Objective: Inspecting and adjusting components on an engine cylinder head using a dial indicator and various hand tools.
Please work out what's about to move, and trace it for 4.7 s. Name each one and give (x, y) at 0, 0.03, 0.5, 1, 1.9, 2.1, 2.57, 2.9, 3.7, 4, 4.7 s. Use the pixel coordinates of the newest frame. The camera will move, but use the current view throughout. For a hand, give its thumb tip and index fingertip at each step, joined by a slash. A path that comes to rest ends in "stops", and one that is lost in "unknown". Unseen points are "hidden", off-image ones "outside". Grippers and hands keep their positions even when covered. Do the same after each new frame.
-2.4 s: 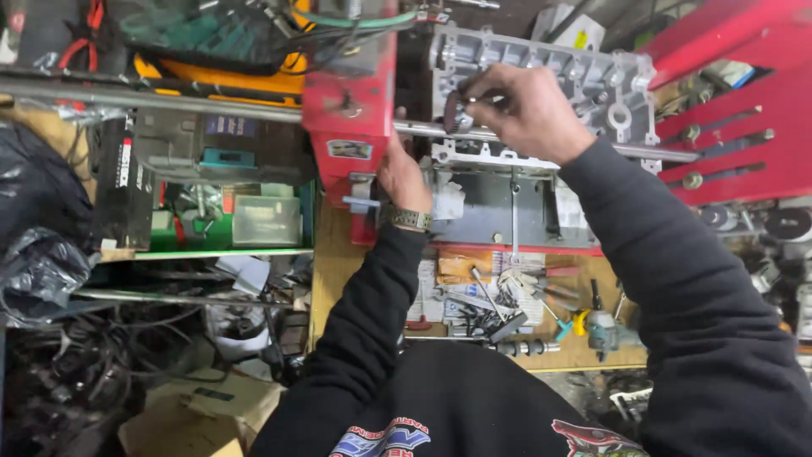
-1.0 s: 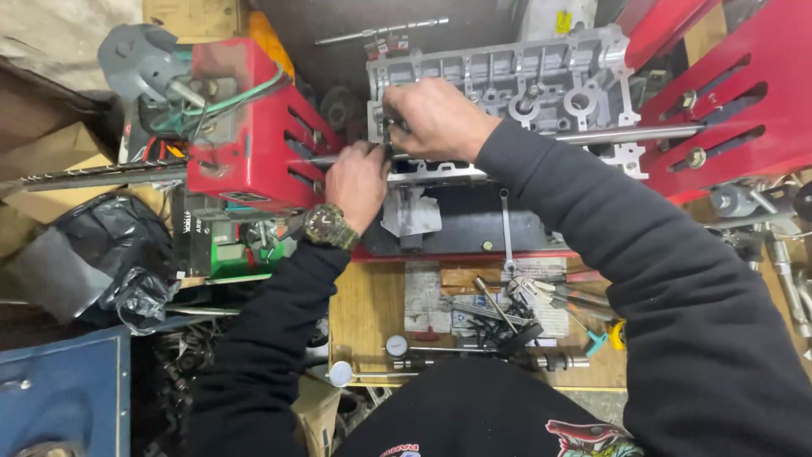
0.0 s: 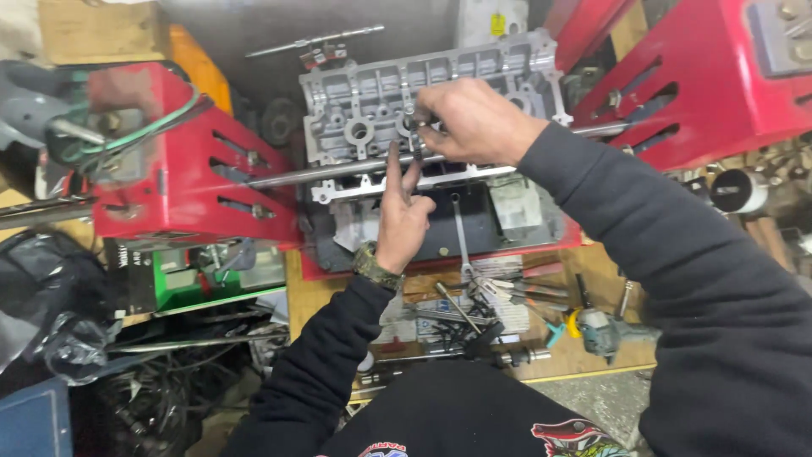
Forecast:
white-faced dial indicator with long stem: (420, 122) (429, 122) (556, 122) (610, 114) (623, 112) hidden hidden hidden (619, 123) (607, 119) (595, 117)
teal T-handle hex key: (554, 333) (554, 333) (554, 333) (554, 333) (554, 333) (554, 333) (554, 333) (551, 357) (640, 320) (676, 230) (665, 220)
long steel boring bar: (412, 160) (420, 158) (528, 157) (606, 155) (590, 237) stops
left hand: (425, 208)/(392, 144) (433, 207)/(400, 143) (539, 196)/(513, 128) (581, 186)/(576, 122) (604, 114)/(603, 87) (599, 134)/(583, 117) (503, 325)/(509, 305) (442, 356)/(448, 339) (571, 282)/(572, 276) (626, 124)/(592, 77) (619, 131)/(591, 105)
right hand: (430, 132)/(430, 119) (441, 131)/(441, 117) (576, 113)/(577, 100) (628, 95)/(637, 88) (619, 223)/(624, 210) (539, 313)/(541, 308) (506, 371)/(505, 363) (522, 355)/(531, 351) (628, 318)/(633, 306) (662, 238)/(682, 226) (653, 223)/(666, 218)

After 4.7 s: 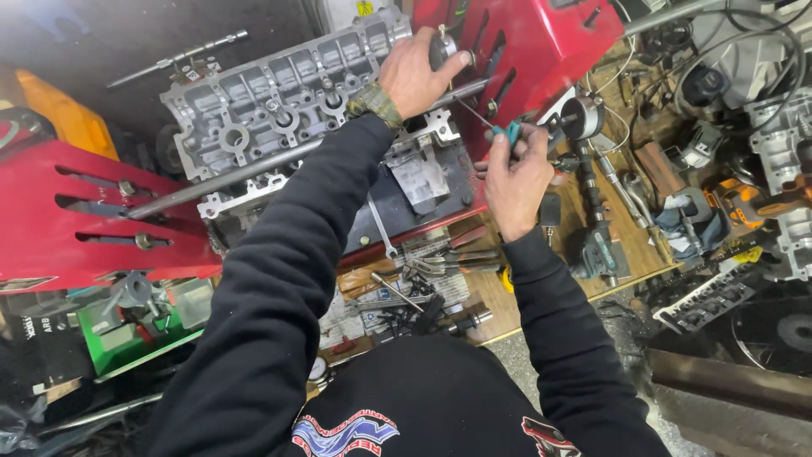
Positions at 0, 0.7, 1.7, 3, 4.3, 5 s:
white-faced dial indicator with long stem: (440, 51) (433, 47) (430, 41) (402, 219) (319, 330) (261, 384)
teal T-handle hex key: (505, 132) (469, 124) (480, 107) (479, 107) (468, 161) (349, 358)
left hand: (463, 59)/(435, 40) (454, 55)/(433, 29) (451, 49)/(432, 30) (426, 205)/(417, 204) (357, 319)/(338, 297) (296, 365)/(274, 360)
right hand: (501, 140)/(513, 131) (474, 135)/(465, 111) (482, 117)/(484, 98) (457, 132)/(479, 92) (465, 159)/(473, 168) (349, 362)/(356, 355)

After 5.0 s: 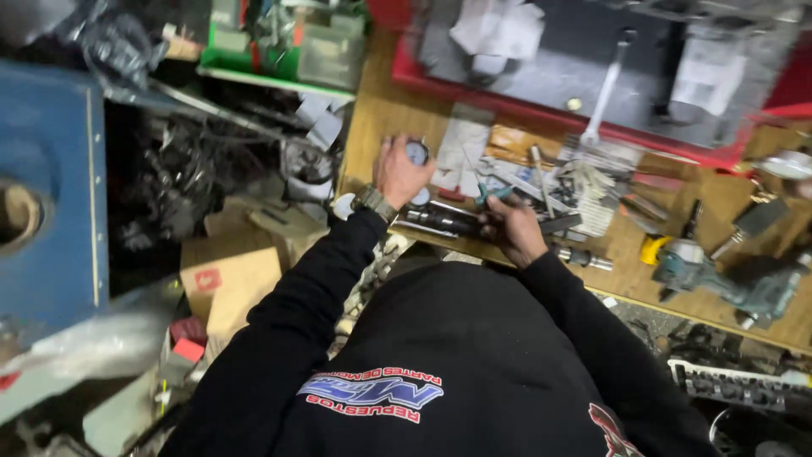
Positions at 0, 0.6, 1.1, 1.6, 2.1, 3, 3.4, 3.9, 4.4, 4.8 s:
white-faced dial indicator with long stem: (415, 154) (388, 141) (396, 131) stops
teal T-handle hex key: (492, 194) (410, 168) (429, 162) hidden hidden outside outside outside outside outside
left hand: (433, 162)/(413, 141) (406, 146)/(378, 127) (421, 164)/(422, 155) (443, 166)/(444, 160) (412, 152)/(414, 151) (791, 104)/outside outside outside outside outside
right hand: (489, 197)/(492, 196) (416, 175)/(412, 186) (520, 250)/(521, 247) (558, 258)/(558, 255) (548, 239)/(549, 237) outside outside outside outside outside

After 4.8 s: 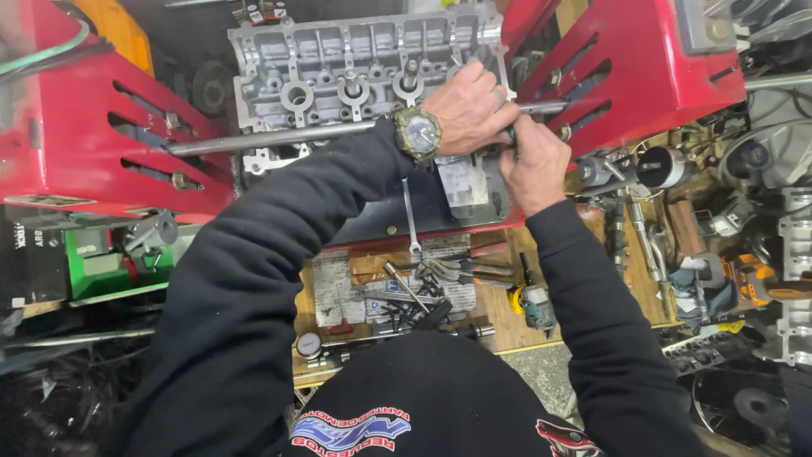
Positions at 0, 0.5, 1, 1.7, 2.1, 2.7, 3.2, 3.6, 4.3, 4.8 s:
teal T-handle hex key: (511, 132) (510, 133) (509, 129) hidden hidden (510, 123) (522, 119) (518, 97) (502, 73) hidden
left hand: (516, 137)/(502, 109) (518, 133)/(496, 111) (513, 133)/(497, 106) (506, 129)/(488, 112) (499, 124)/(482, 113) (511, 129)/(505, 105) (513, 129)/(520, 102) (518, 109)/(504, 91) (472, 81)/(491, 38) (528, 104)/(507, 62)
right hand: (514, 146)/(510, 119) (515, 142)/(512, 128) (515, 140)/(508, 114) (512, 137)/(504, 118) (509, 134)/(503, 115) (508, 137)/(516, 121) (514, 130)/(526, 111) (519, 116)/(522, 103) (513, 89)/(510, 62) (456, 60)/(463, 53)

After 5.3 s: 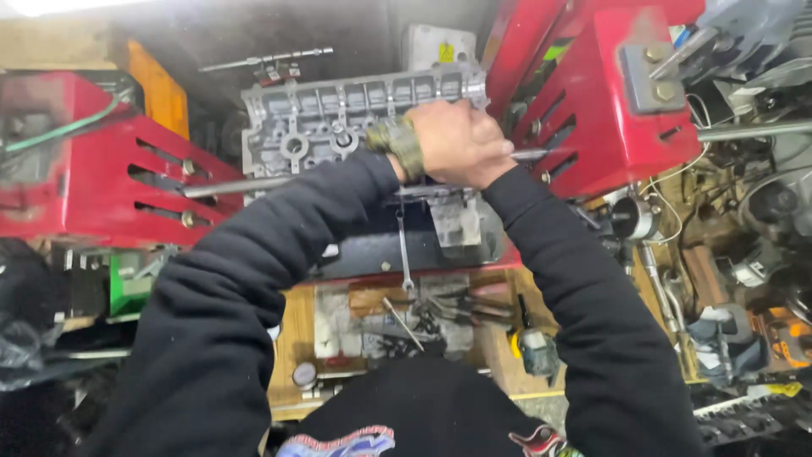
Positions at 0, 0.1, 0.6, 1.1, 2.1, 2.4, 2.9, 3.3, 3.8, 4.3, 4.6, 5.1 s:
teal T-handle hex key: hidden hidden (457, 149) (457, 156) (468, 140) (466, 137) hidden hidden hidden (467, 326) stops
left hand: (504, 150)/(459, 123) (498, 98)/(467, 115) (454, 125)/(464, 115) (460, 149)/(463, 139) (394, 134)/(396, 114) (423, 171)/(424, 162) (403, 211)/(394, 199) (391, 298)/(391, 290) (405, 291)/(406, 273) (474, 156)/(476, 138) (484, 143)/(481, 135) (501, 143)/(503, 131)
right hand: (427, 142)/(439, 131) (423, 158)/(437, 145) (470, 146)/(464, 142) (475, 156)/(469, 142) (472, 135)/(492, 142) (467, 132)/(490, 148) unknown

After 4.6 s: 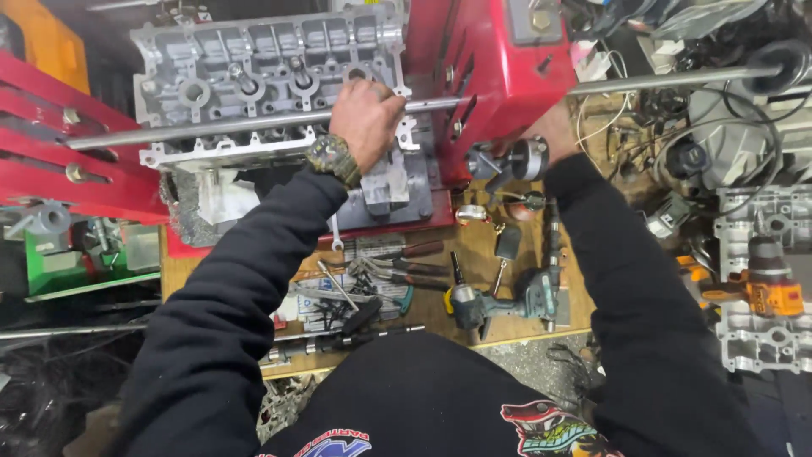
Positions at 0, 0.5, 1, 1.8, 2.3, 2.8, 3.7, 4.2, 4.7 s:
long steel boring bar: (368, 112) (368, 112) (368, 112) (343, 120) (345, 118) (337, 115) stops
silver-rimmed dial indicator with holder: (471, 213) (471, 213) (471, 213) (471, 213) (471, 213) (471, 213) (474, 212) (457, 230) (409, 248)
left hand: (402, 109)/(399, 100) (419, 108)/(420, 96) (419, 116)/(416, 97) (426, 121)/(426, 98) (424, 119)/(424, 103) (415, 118)/(422, 86) (445, 272)/(446, 261) (469, 244)/(464, 197) (458, 169)/(445, 125)
right hand: (538, 119)/(540, 112) (524, 97)/(519, 76) (534, 104)/(530, 78) (543, 88)/(549, 88) (527, 90)/(552, 94) (532, 91)/(547, 82) (463, 221)/(470, 219) (443, 253)/(453, 251) (407, 286)/(409, 281)

